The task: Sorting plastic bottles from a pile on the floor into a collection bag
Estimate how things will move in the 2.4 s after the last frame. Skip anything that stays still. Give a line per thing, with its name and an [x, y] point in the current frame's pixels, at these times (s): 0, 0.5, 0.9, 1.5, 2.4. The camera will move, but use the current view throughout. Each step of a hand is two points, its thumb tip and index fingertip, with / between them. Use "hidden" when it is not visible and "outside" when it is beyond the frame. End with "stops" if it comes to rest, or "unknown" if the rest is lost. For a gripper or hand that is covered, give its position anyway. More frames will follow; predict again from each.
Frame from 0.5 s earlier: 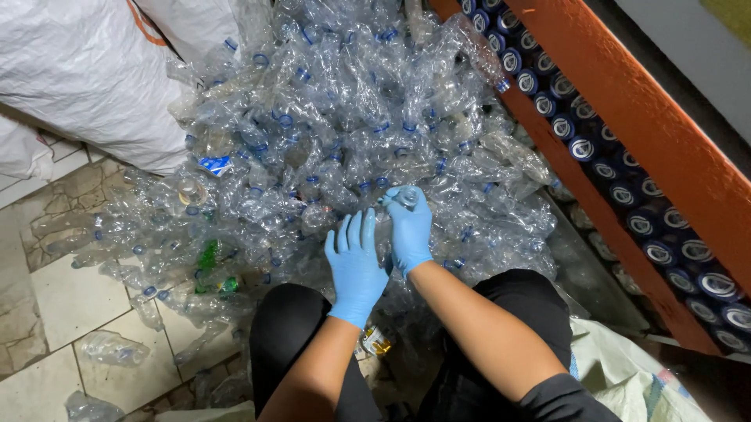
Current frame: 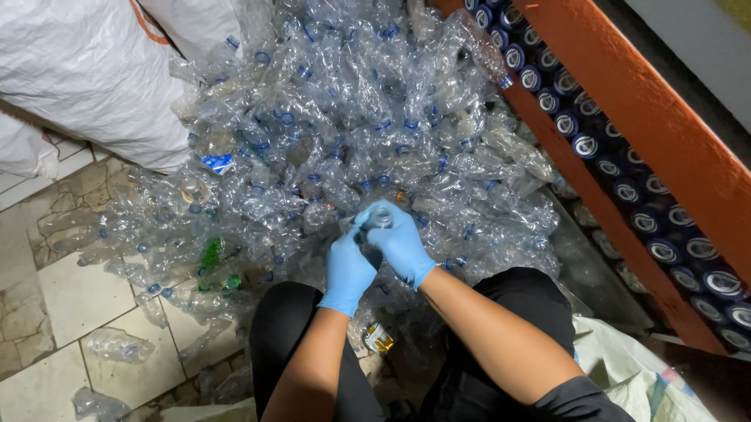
clear plastic bottle: [375, 229] [374, 259] [371, 254] [370, 223] [376, 232]
left hand: [377, 247]/[373, 233] [393, 297]/[394, 270] [400, 300]/[392, 292] [383, 268]/[373, 236] [368, 240]/[366, 228]
right hand: [369, 237]/[359, 216] [378, 268]/[359, 259] [368, 273]/[349, 255] [355, 219]/[365, 195] [363, 230]/[365, 211]

